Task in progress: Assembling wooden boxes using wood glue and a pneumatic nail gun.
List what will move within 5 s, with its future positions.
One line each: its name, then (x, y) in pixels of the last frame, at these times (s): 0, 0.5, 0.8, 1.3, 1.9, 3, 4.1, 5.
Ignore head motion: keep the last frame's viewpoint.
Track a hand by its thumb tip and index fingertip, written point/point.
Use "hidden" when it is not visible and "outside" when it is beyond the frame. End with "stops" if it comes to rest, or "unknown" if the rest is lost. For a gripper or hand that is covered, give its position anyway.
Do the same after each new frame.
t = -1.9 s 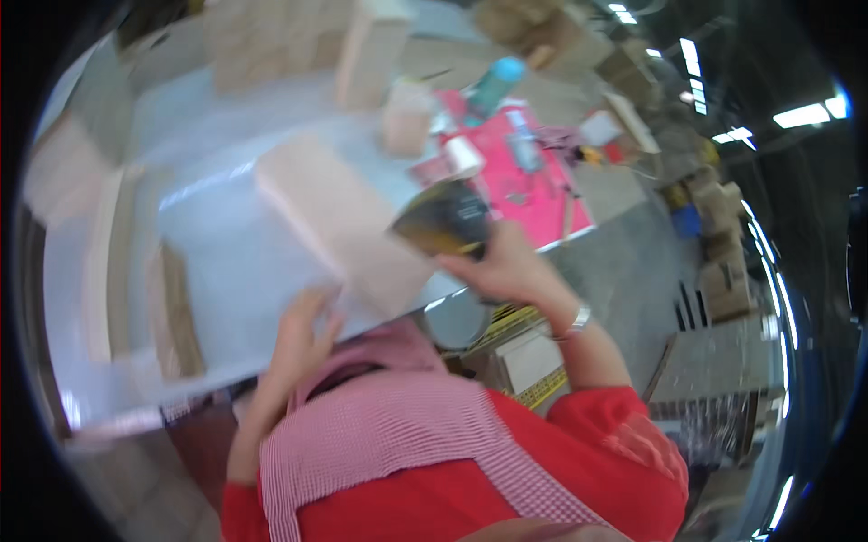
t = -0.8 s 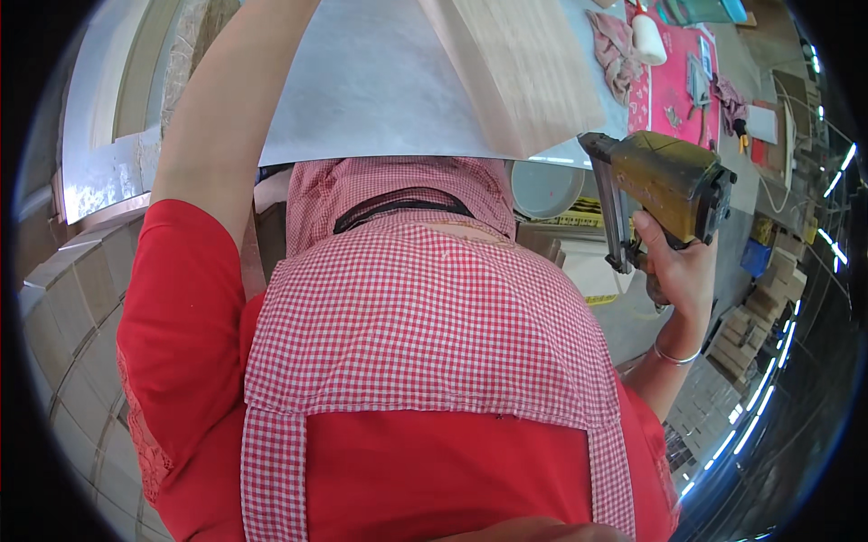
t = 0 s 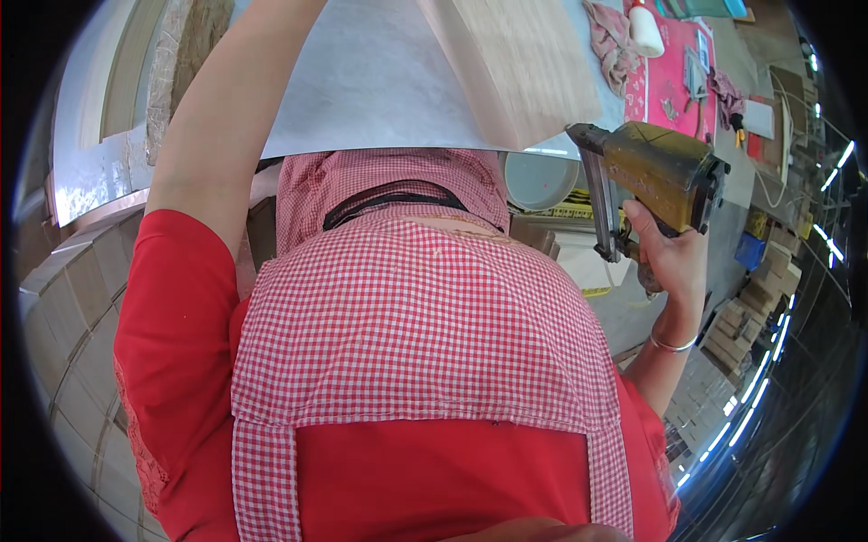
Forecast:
pneumatic nail gun: (651, 182) (672, 152) (688, 156) (675, 166) (653, 169) (612, 152) (395, 149) (302, 62)
open wooden box: (510, 57) (464, 33) (472, 41) (464, 47) (450, 50) (463, 53) (422, 37) (404, 46)
left hand: outside outside (401, 65)/(371, 11) (469, 84)/(467, 17) (440, 80)/(442, 8) (421, 95)/outside (386, 116)/outside (390, 118)/(323, 10)
right hand: (627, 205)/(639, 185) (648, 169)/(660, 158) (668, 165)/(674, 162) (654, 180)/(661, 173) (633, 180)/(642, 172) (601, 169)/(616, 159) (465, 185)/(496, 139) (430, 70)/(468, 56)

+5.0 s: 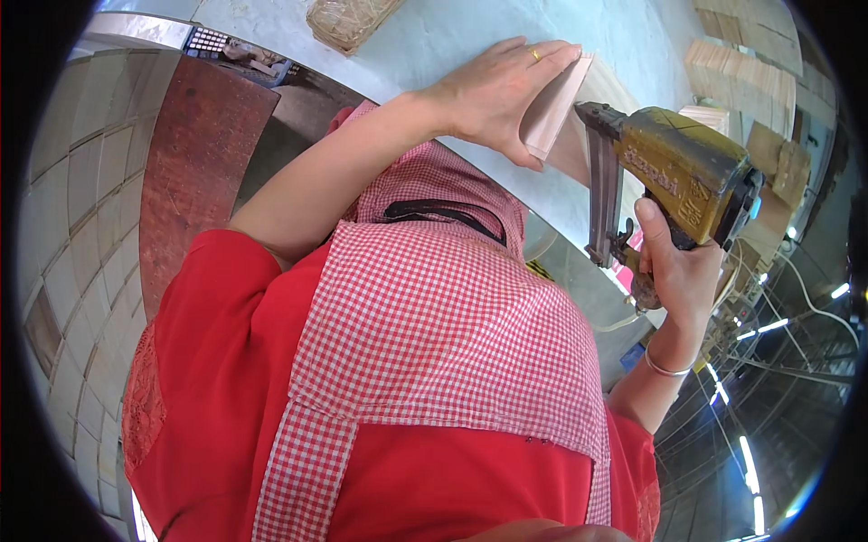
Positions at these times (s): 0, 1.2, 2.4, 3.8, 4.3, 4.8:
pneumatic nail gun: (671, 183) (658, 247) hidden (665, 261) stops
open wooden box: (586, 119) (557, 55) hidden hidden hidden hidden
left hand: (531, 157)/(578, 48) (420, 74)/(476, 137) (597, 187)/(654, 169) unknown
right hand: (644, 196)/(651, 195) (640, 256)/(659, 252) (589, 134)/(590, 122) (588, 153)/(602, 145) (688, 132)/(704, 154) (690, 143)/(690, 146)

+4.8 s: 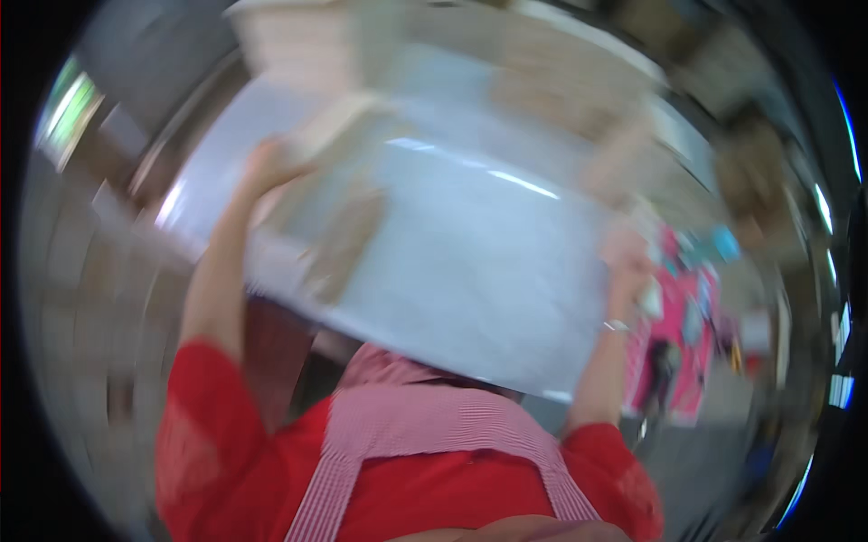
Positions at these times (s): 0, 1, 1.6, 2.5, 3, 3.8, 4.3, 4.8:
long wooden plank: (325, 135) (380, 254) (376, 237) (425, 287) stops
small wooden end panel: (624, 244) (564, 338) (546, 339) (500, 314) (498, 315) (494, 316) (503, 320) (506, 321)
left hand: (310, 173)/(288, 154) (368, 279)/(379, 253) (449, 323)/(473, 275) (493, 344)/(523, 287) (492, 343)/(520, 287) stops
right hand: (627, 252)/(631, 254) (564, 346)/(569, 350) (528, 344)/(533, 340) (474, 327)/(514, 293) unknown

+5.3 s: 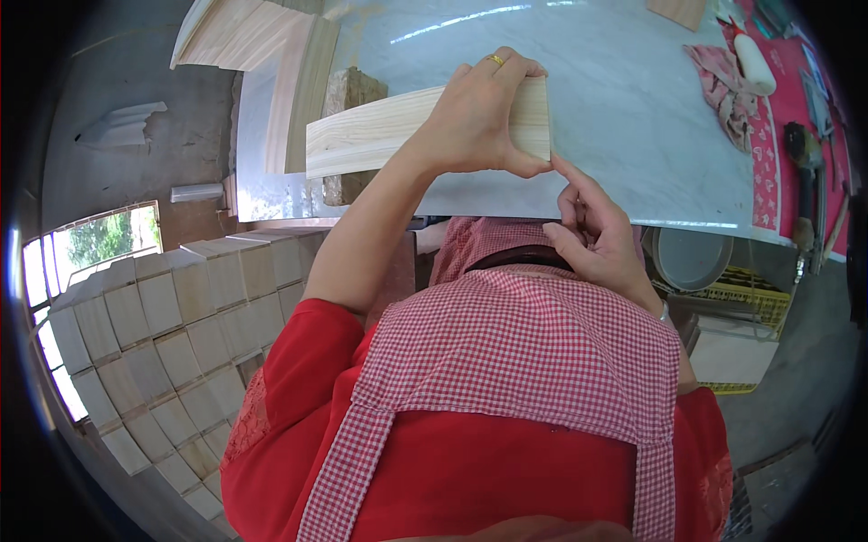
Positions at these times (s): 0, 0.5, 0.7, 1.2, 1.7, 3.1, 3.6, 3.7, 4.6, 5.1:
pneumatic nail gun: (806, 165) (808, 164) (804, 166) (799, 151) (661, 141) (623, 67) (601, 48) (605, 47) (792, 164) (793, 170)
long wooden plank: (426, 129) (421, 130) (424, 128) (432, 115) (438, 108) (439, 115) (438, 117) (438, 116) (489, 21) (493, 124)
small wooden end panel: (549, 122) (545, 128) (549, 130) (558, 135) (552, 161) hidden hidden hidden (343, 60) (353, 105)
left hand: (541, 161)/(538, 77) (535, 160)/(535, 76) (538, 161)/(536, 77) (550, 154)/(541, 71) (555, 151)/(552, 70) (559, 154)/(530, 82) (558, 157)/(531, 81) (561, 158)/(532, 79) (419, 28)/(438, 30) (450, 167)/(463, 163)
right hand: (549, 236)/(549, 161) (789, 175)/(814, 181) (792, 198)/(816, 192) (793, 185)/(799, 187) (675, 196)/(697, 126) (661, 125)/(666, 68) (642, 91)/(647, 52) (648, 94)/(654, 52) (788, 182)/(809, 159) outside/(717, 5)

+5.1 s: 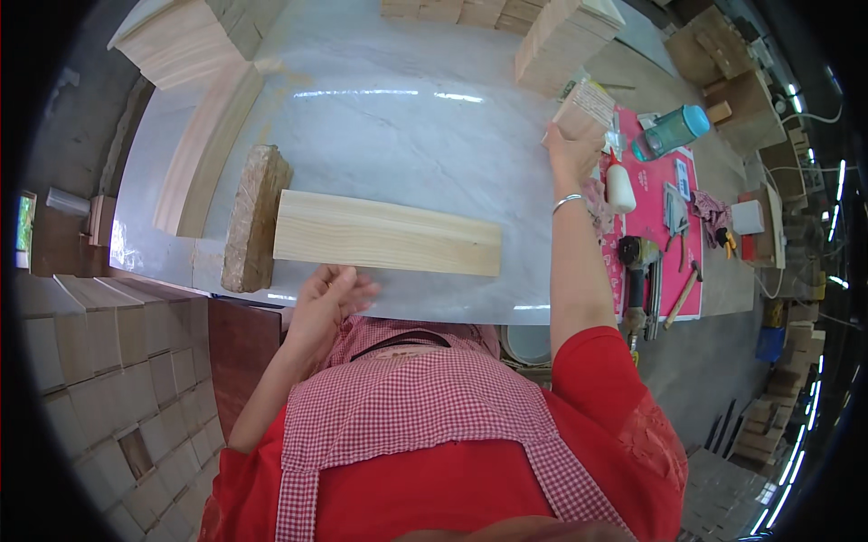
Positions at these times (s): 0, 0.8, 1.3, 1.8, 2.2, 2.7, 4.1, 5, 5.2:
pneumatic nail gun: (637, 268) (637, 268) (637, 268) (637, 268) (637, 268) (637, 268) (648, 267) (598, 280) (609, 254)
long wooden plank: (388, 234) (382, 232) (395, 232) (401, 233) (400, 231) (399, 231) (389, 208) stops
small wooden end panel: (281, 198) (274, 258) hidden hidden hidden hidden (278, 246) stops
small wooden end panel: (572, 125) (535, 264) (493, 244) (491, 243) (491, 243) (504, 251) (498, 271) (490, 278) (491, 278)
left hand: (345, 269)/(353, 265) (486, 281)/(496, 220) (493, 280)/(509, 208) (493, 280)/(510, 209) (492, 280)/(508, 209) (490, 279)/(506, 209) (500, 274)/(516, 207) (500, 276)/(513, 214) (504, 271)/(505, 211)
right hand: (551, 124)/(603, 140) (522, 270)/(534, 256) (474, 263)/(504, 226) (474, 264)/(503, 227) (473, 264)/(503, 227) (482, 273)/(517, 222) (636, 295)/(645, 283) (599, 314)/(608, 274) (602, 287)/(615, 249)

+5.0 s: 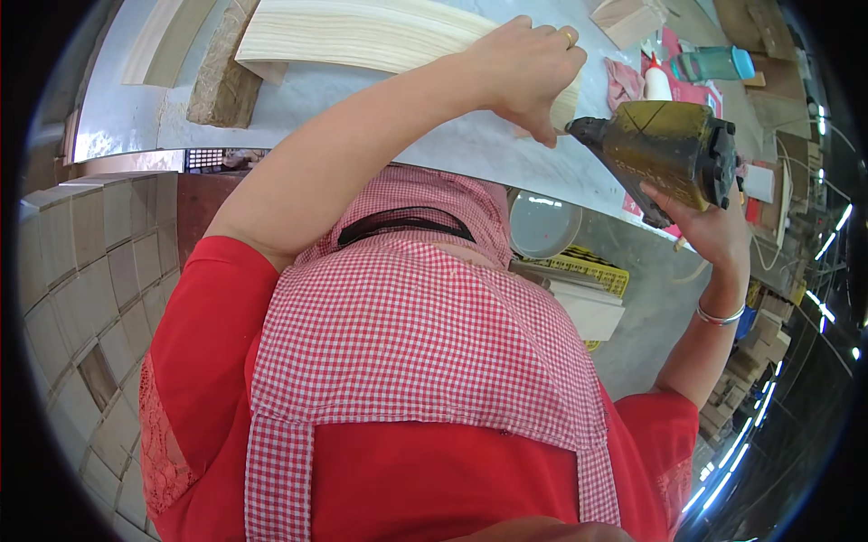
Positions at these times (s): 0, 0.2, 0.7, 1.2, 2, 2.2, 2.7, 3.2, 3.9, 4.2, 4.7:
pneumatic nail gun: (658, 154) (671, 131) (661, 96) (677, 102) (659, 175) (659, 175) (659, 175) (659, 175) (659, 175) (659, 175) hidden
long wooden plank: (407, 41) (406, 38) (407, 43) (408, 37) (428, 101) (422, 106) (451, 98) (447, 105) (455, 95) (444, 92) (420, 85)
small wooden end panel: (267, 70) (268, 72) (266, 74) (266, 72) (286, 75) (290, 76) (349, 54) (364, 56) (368, 61) (361, 57) (287, 44)
small wooden end panel: (526, 131) (528, 130) (534, 126) (539, 122) (572, 119) (572, 121) (591, 124) (606, 121) (602, 120) (587, 116) (566, 112)
white glue bottle with red nozzle: (656, 83) (656, 83) (656, 83) (656, 83) (656, 83) (657, 85) (690, 107) (444, 73) (446, 16) outside (673, 190)
left hand: (538, 130)/(563, 66) (544, 126)/(556, 59) (545, 131)/(551, 61) (543, 122)/(550, 46) (476, 143)/(483, 113) (478, 136)/(488, 85) (503, 137)/(512, 86) (482, 122)/(478, 74) (486, 127)/(482, 71) (477, 127)/(476, 75) (435, 112)/(444, 60)
right hand: (653, 192)/(667, 152) (660, 164)/(675, 130) (656, 121)/(665, 93) (670, 127)/(681, 103) (669, 140)/(687, 136) (649, 90)/(670, 94) (699, 114)/(691, 115) (461, 79)/(501, 33) (452, 15)/outside outside (702, 199)/(697, 178)

